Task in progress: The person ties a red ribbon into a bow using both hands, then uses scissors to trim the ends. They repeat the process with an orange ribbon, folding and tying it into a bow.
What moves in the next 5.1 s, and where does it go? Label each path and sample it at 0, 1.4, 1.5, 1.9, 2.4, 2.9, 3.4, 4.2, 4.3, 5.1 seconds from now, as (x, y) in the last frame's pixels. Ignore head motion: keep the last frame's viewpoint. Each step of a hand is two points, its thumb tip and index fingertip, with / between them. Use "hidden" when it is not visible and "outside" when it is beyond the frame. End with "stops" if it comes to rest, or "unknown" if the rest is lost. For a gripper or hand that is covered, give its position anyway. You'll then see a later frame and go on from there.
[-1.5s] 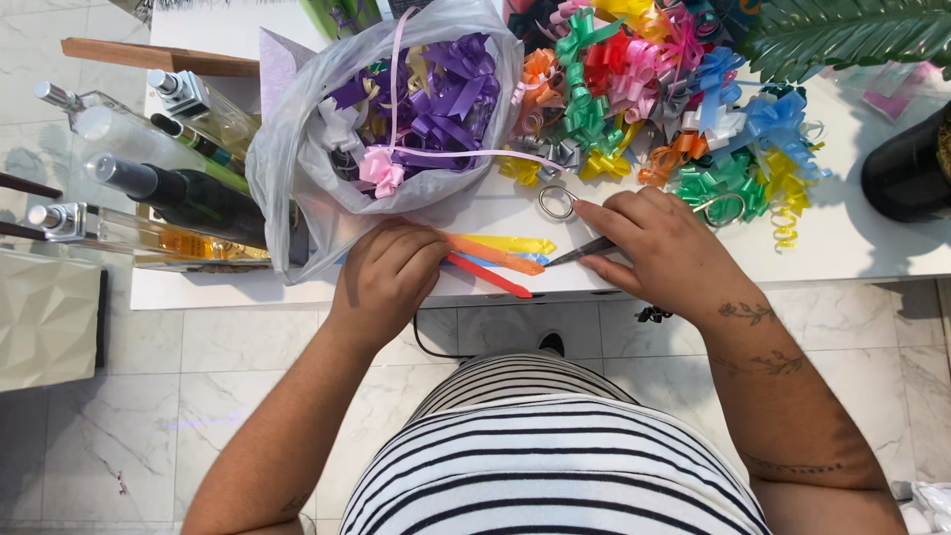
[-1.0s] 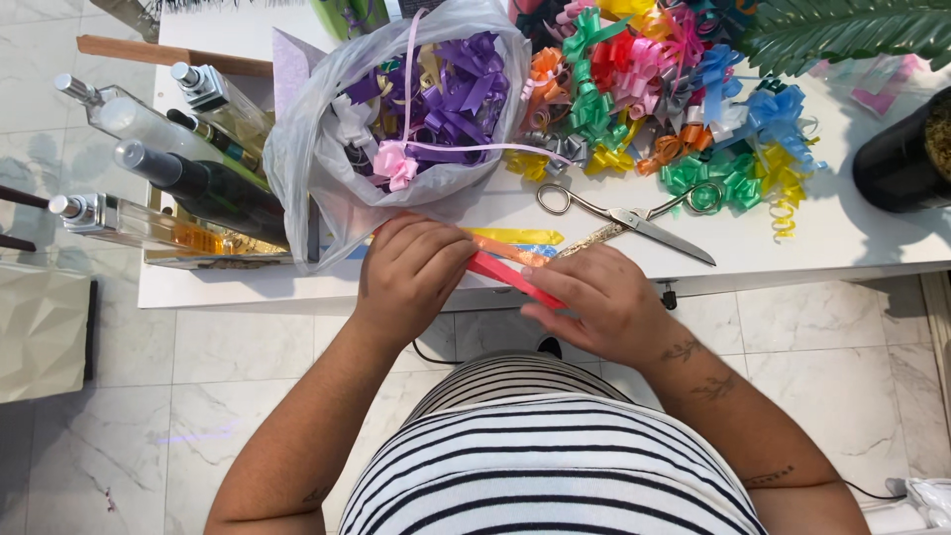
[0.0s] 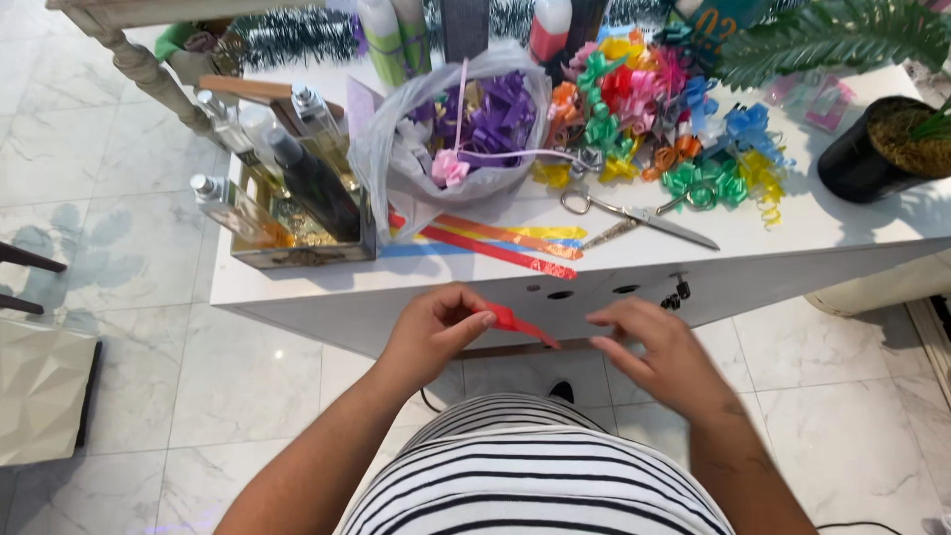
red pull-bow ribbon: (505, 318) (510, 348) (506, 350) (497, 352) (504, 333) (505, 335) (502, 341) (516, 350) (511, 357) (589, 374)
left hand: (494, 318)/(489, 315) (523, 384)/(505, 336) (513, 365)/(505, 336) (498, 364)/(501, 340) (487, 342)/(498, 336) (489, 310)/(513, 317) (505, 348)/(508, 328) (514, 360)/(511, 351) (512, 358)/(511, 351) (581, 378)/(577, 371)
right hand: (594, 342)/(590, 324) (519, 348)/(514, 339) (517, 349)/(513, 342) (506, 356)/(499, 352) (504, 327)/(508, 323) (511, 337)/(504, 334) (506, 345)/(504, 341) (512, 334)/(513, 333) (513, 333)/(513, 333) (608, 358)/(602, 358)

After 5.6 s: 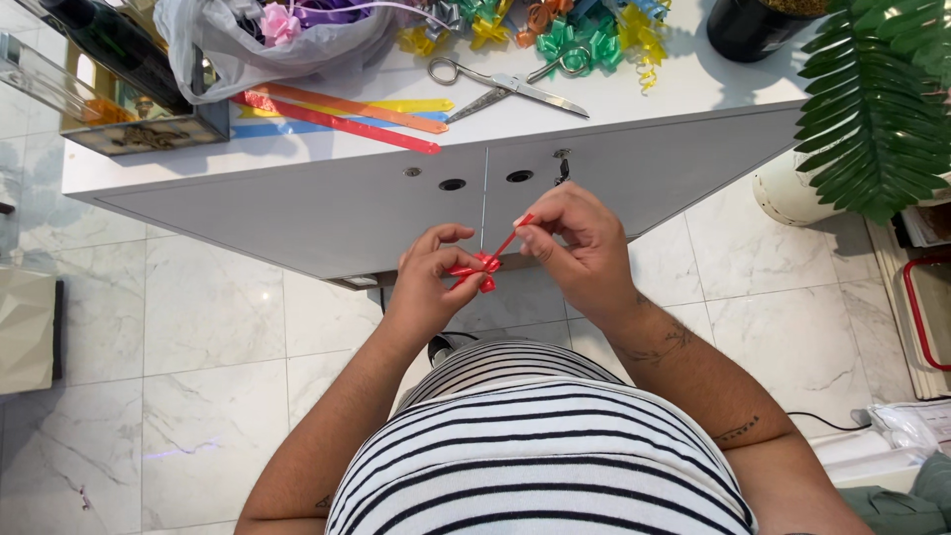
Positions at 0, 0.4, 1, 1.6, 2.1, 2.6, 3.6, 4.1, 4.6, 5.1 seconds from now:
red pull-bow ribbon: (487, 267) (495, 275) (493, 310) (511, 292) (517, 291) (519, 290) (520, 283) (514, 285) (501, 310) (493, 316)
left hand: (484, 280)/(482, 272) (488, 282)/(489, 277) (497, 311)/(495, 316) (513, 308)/(479, 258) (513, 299)/(520, 288) (507, 286)/(515, 278) (529, 295)/(523, 283) (524, 304)/(520, 296) (498, 308)/(498, 305) (498, 315)/(498, 316)
right hand: (523, 226)/(520, 228) (551, 230)/(546, 229) (597, 203)/(621, 137) (514, 287)/(519, 287) (525, 286)/(525, 289) (524, 284)/(530, 285) (524, 289)/(529, 287) (518, 291)/(521, 292) (509, 293)/(490, 291) (512, 298)/(501, 291)

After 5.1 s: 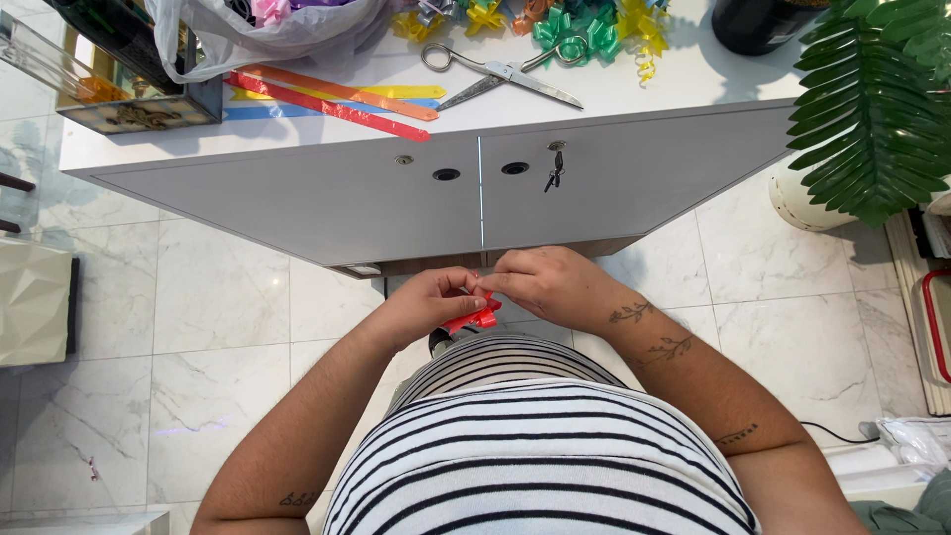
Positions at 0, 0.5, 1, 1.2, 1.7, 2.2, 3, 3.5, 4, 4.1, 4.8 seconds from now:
red pull-bow ribbon: (480, 309) (475, 291) (497, 350) (492, 273) (496, 228) (496, 250) (511, 283) (520, 310) (495, 324) (496, 321) (495, 280)
left hand: (485, 309)/(485, 309) (459, 297)/(465, 290) (502, 353)/(507, 344) (487, 264)/(489, 257) (482, 227)/(485, 226) (492, 254)/(495, 254) (505, 279)/(505, 271) (521, 305)/(528, 293) (498, 329)/(505, 319) (502, 322)/(508, 312) (500, 277)/(495, 232)
right hand: (500, 292)/(489, 285) (530, 273)/(529, 267) (537, 255)/(531, 252) (539, 228)/(537, 227) (476, 289)/(481, 287) (481, 286)/(484, 284) (520, 265)/(515, 269) (517, 288)/(512, 283) (507, 306)/(501, 299) (506, 296)/(504, 299) (513, 276)/(505, 279)

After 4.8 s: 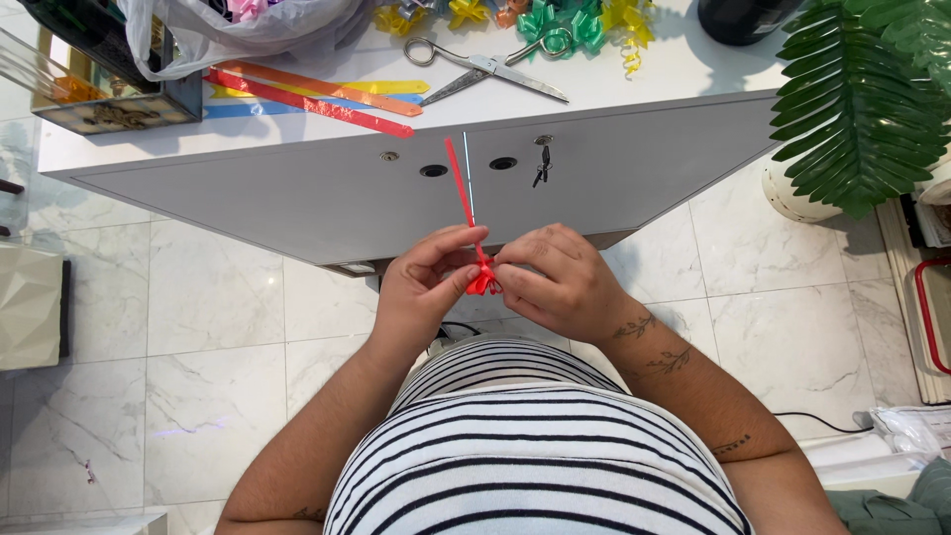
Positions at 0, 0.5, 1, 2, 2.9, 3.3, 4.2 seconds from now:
red pull-bow ribbon: (481, 278) (481, 281) (490, 271) (499, 262) (489, 254) (499, 260) (508, 279)
left hand: (487, 274)/(481, 229) (489, 292)/(480, 225) (470, 275)/(470, 227) (502, 261)/(490, 255) (492, 256)/(487, 253) (495, 265)/(491, 257) (505, 283)/(506, 271)
right hand: (500, 273)/(491, 277) (510, 280)/(482, 276) (499, 260)/(491, 251) (503, 248)/(501, 244) (514, 241)/(506, 239) (524, 242)/(515, 241) (541, 247)/(527, 249)

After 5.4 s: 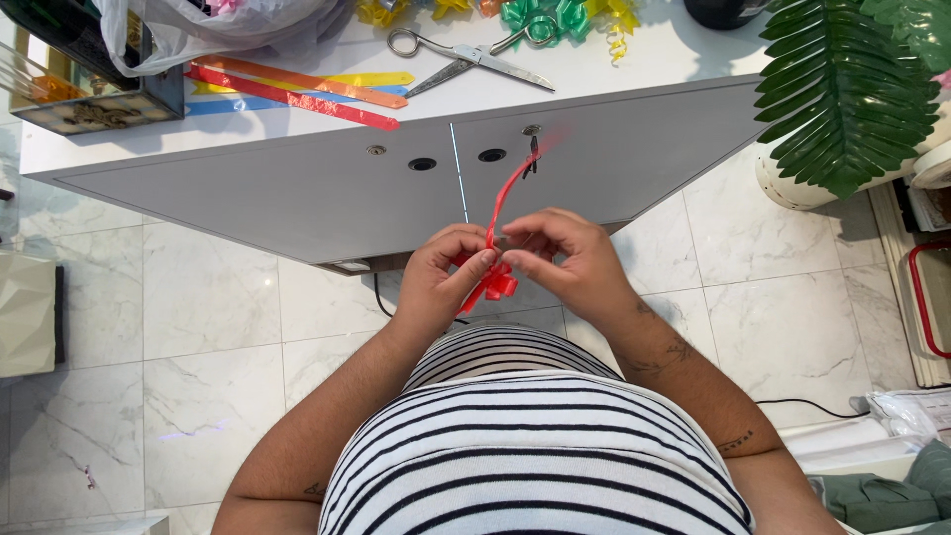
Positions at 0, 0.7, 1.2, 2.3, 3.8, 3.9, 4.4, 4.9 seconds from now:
red pull-bow ribbon: (493, 278) (482, 278) (467, 273) (464, 258) (464, 227) (464, 232) (465, 241) (474, 245)
left hand: (495, 253)/(499, 256) (480, 252)/(483, 253) (455, 239)/(464, 239) (433, 232)/(443, 225) (466, 238)/(465, 210) (479, 248)/(463, 213) (472, 252)/(480, 229) (488, 250)/(494, 237)
right hand: (506, 254)/(505, 236) (484, 257)/(491, 245) (488, 276)/(487, 281) (501, 265)/(498, 276) (476, 232)/(469, 219) (478, 228)/(472, 220) (485, 241)/(480, 244) (500, 238)/(495, 242)

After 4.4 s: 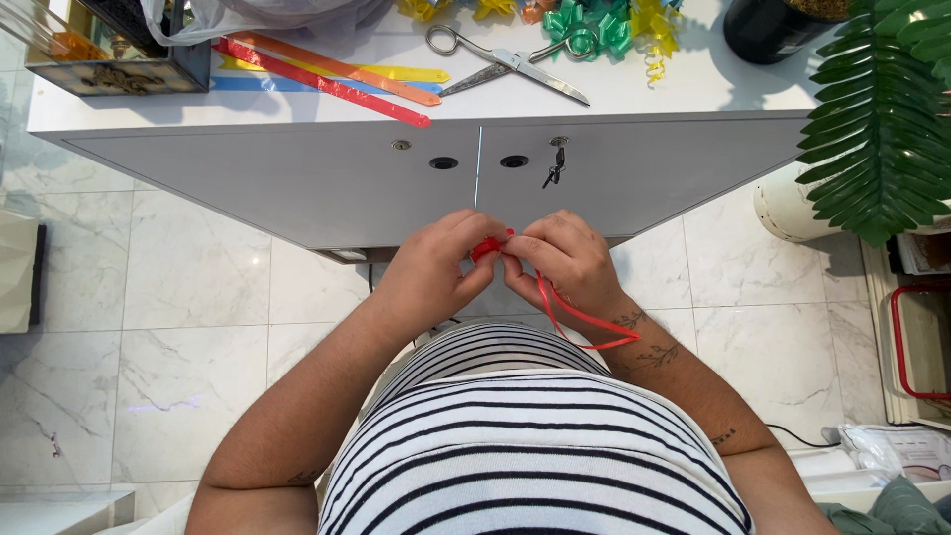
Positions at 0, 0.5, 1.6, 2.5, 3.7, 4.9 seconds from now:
red pull-bow ribbon: (489, 247) (498, 253) (494, 258) (500, 332) (507, 240) (522, 271)
left hand: (495, 258)/(505, 237) (511, 258)/(519, 246) (493, 258)/(493, 261) (511, 320)/(515, 325) (512, 225)/(516, 222) (522, 271)/(524, 257)
right hand: (510, 249)/(505, 252) (524, 248)/(520, 251) (646, 190)/(649, 172) (552, 282)/(541, 287) (518, 233)/(515, 232) (529, 258)/(531, 256)

